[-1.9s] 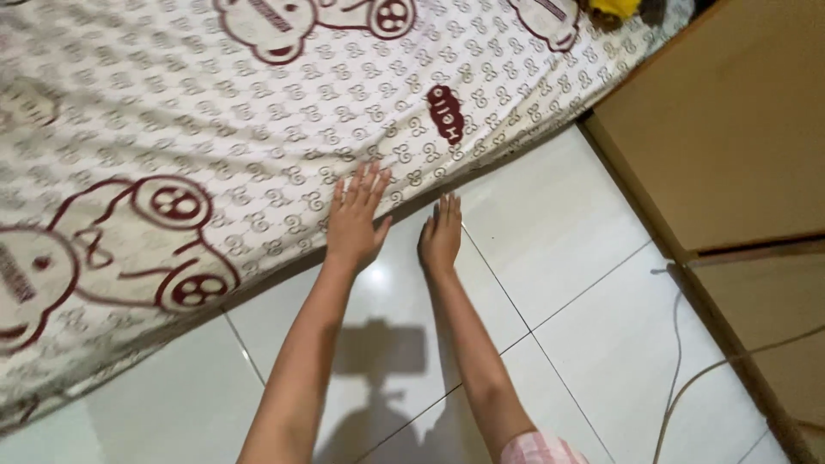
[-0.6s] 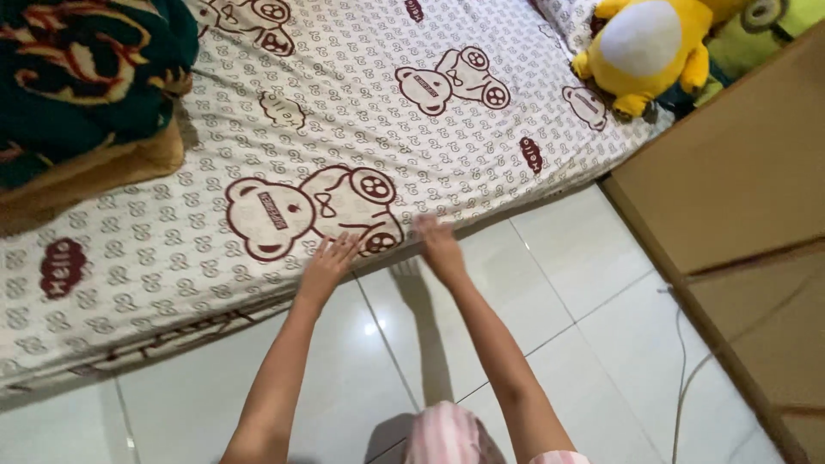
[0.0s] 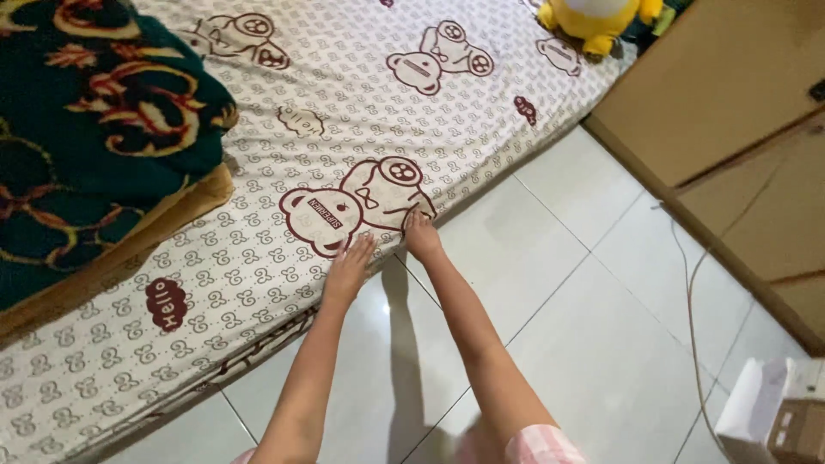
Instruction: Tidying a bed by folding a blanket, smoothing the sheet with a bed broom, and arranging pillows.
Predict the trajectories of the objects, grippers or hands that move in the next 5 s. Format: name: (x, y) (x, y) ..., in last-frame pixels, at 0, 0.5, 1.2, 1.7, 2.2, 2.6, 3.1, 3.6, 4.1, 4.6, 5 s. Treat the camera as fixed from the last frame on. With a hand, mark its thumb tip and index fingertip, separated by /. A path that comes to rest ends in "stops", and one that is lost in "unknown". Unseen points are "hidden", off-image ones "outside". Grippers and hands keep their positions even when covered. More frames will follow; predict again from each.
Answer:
white teddy-bear print bed sheet: (342, 116) (323, 131) (317, 141) (309, 154) (294, 156) (299, 158) (295, 165) stops
left hand: (371, 270)/(376, 237) (339, 274)/(347, 247) (342, 291)/(348, 272) (320, 329)/(308, 310) (312, 321)/(289, 305) (293, 320)/(280, 329) (265, 361)/(240, 351) (254, 346)/(233, 345) (238, 362)/(218, 353) (260, 358)/(243, 343) (342, 304)/(356, 274)
right hand: (409, 229)/(412, 209) (378, 262)/(372, 239) (372, 270)/(368, 265) (334, 304)/(335, 287) (317, 289)/(315, 277) (311, 310)/(312, 290) (298, 311)/(299, 289) (268, 345)/(269, 329) (260, 341)/(264, 329) (279, 330)/(281, 326) (380, 252)/(390, 226)

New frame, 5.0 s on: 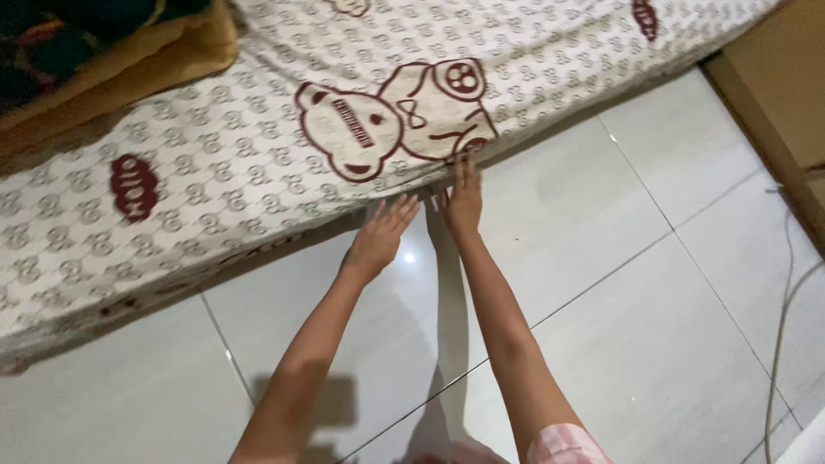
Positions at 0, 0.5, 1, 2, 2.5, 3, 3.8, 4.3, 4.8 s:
white teddy-bear print bed sheet: (367, 52) (363, 59) (379, 42) outside stops
left hand: (393, 233)/(416, 203) (390, 214)/(406, 187) (406, 215)/(417, 196) (264, 132)/(229, 69) unknown
right hand: (443, 183)/(466, 152) (437, 186)/(441, 179) (422, 197)/(430, 190) (316, 87)/(329, 31) unknown

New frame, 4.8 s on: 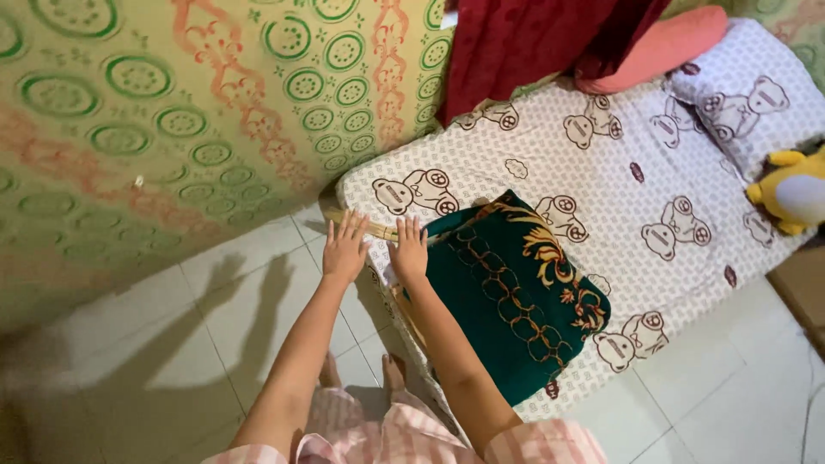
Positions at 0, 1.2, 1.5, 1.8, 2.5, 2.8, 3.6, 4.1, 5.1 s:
straw bed broom: (376, 229) (376, 229) (400, 209) (503, 190) (523, 183) (563, 212) (585, 200) (578, 165) (612, 184)
left hand: (371, 242)/(368, 213) (366, 190)/(374, 174) (383, 189)/(389, 171) (399, 182)/(405, 164) (451, 162)/(457, 145) (482, 159)/(490, 141) (519, 157)/(527, 145) (515, 153)/(524, 149) (540, 158)/(548, 144)
right hand: (388, 241)/(402, 216) (374, 239)/(381, 218) (413, 221)/(415, 218) (483, 192)/(498, 198) (510, 178)/(527, 183) (547, 201)/(559, 218) (567, 193)/(583, 209) (561, 172)/(577, 175) (579, 192)/(600, 198)

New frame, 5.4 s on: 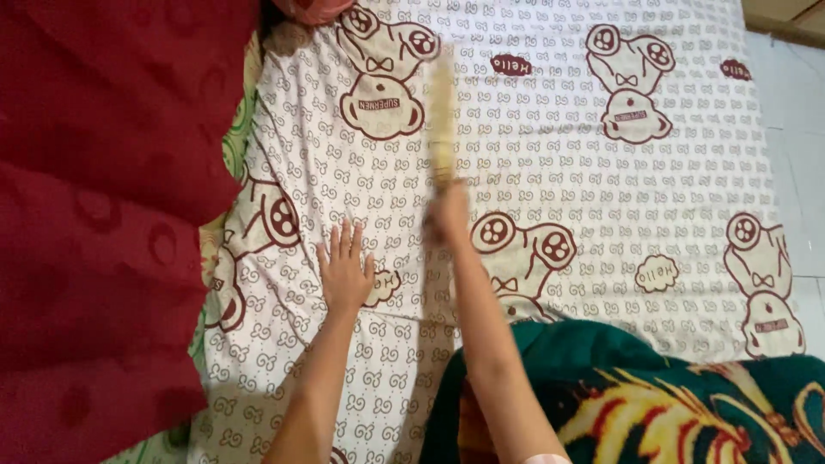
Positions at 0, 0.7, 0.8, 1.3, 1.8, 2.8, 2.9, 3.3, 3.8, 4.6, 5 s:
straw bed broom: (443, 142) (411, 127) (445, 142) (560, 182) stops
white teddy-bear print bed sheet: (503, 174) (503, 174) (503, 174) (504, 183) (502, 172) (492, 175) (495, 176) (477, 182) (447, 185) (416, 233) (424, 228)
left hand: (370, 255)/(356, 223) (359, 256)/(347, 221) (358, 260)/(343, 224) (339, 331)/(329, 286) (313, 333)/(310, 329) (269, 378)/(265, 374) (264, 393)/(258, 394) (256, 449)/(244, 429) outside/(213, 445) (219, 449)/(214, 434) (220, 443)/(223, 440)
right hand: (438, 201)/(455, 183) (428, 197)/(435, 154) (450, 202)/(465, 167) (343, 329)/(349, 290) (346, 320)/(347, 310) (291, 375)/(291, 372) (283, 389)/(287, 386) (271, 448)/(266, 420) (248, 440)/(237, 414) (241, 434)/(243, 403) (247, 436)/(249, 426)

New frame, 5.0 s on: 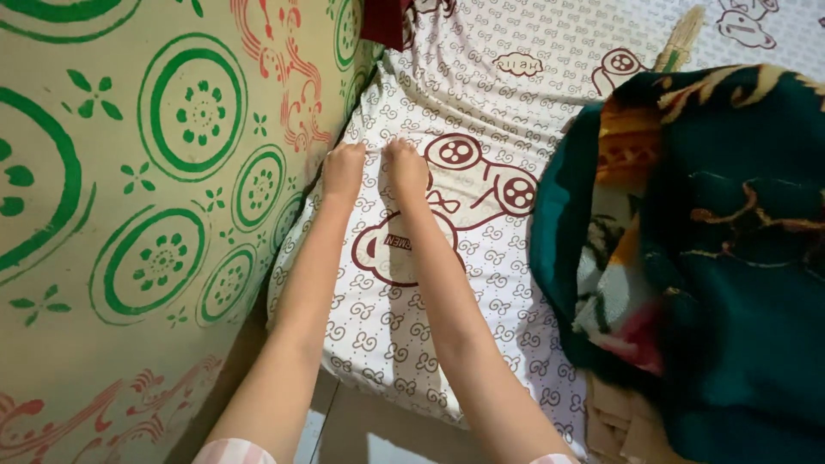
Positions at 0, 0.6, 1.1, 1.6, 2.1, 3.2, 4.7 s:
white teddy-bear print bed sheet: (567, 64) (591, 78) (602, 92) (614, 103) (619, 104) (628, 111) (440, 156)
left hand: (359, 152)/(360, 154) (347, 196)/(351, 196) (359, 237)/(367, 220) (353, 258)/(346, 255) (341, 274)/(354, 251) (341, 269)/(335, 270) (435, 323)/(438, 316)
right hand: (388, 149)/(390, 147) (374, 201)/(375, 206) (371, 245)/(376, 229) (372, 263)/(375, 266) (348, 282)/(360, 254) (357, 282)/(364, 281) (489, 329)/(494, 331)

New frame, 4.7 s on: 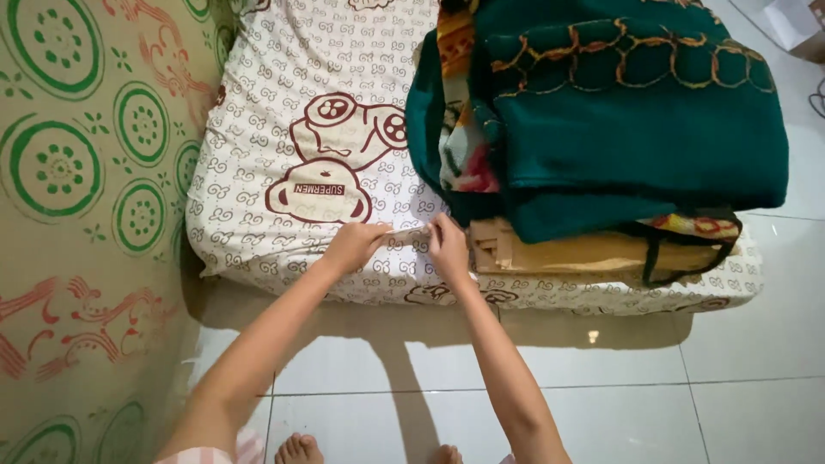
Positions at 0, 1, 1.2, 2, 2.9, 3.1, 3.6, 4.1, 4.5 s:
white teddy-bear print bed sheet: (342, 97) (468, 84) (465, 87) (401, 74) (374, 155) (370, 163) (365, 182) (333, 202) (331, 179)
left hand: (388, 238)/(390, 234) (303, 273)/(293, 227) (306, 279)/(302, 238) (254, 301)/(249, 272) (275, 308)/(268, 308) (313, 304)/(304, 300) (356, 322)/(380, 303) (418, 261)/(408, 234) (413, 234)/(405, 206)
right hand: (431, 226)/(435, 226) (314, 278)/(311, 246) (319, 270)/(317, 261) (287, 313)/(272, 303) (360, 302)/(340, 283) (361, 306)/(347, 294) (391, 338)/(376, 316) (421, 273)/(424, 244) (412, 244)/(417, 215)

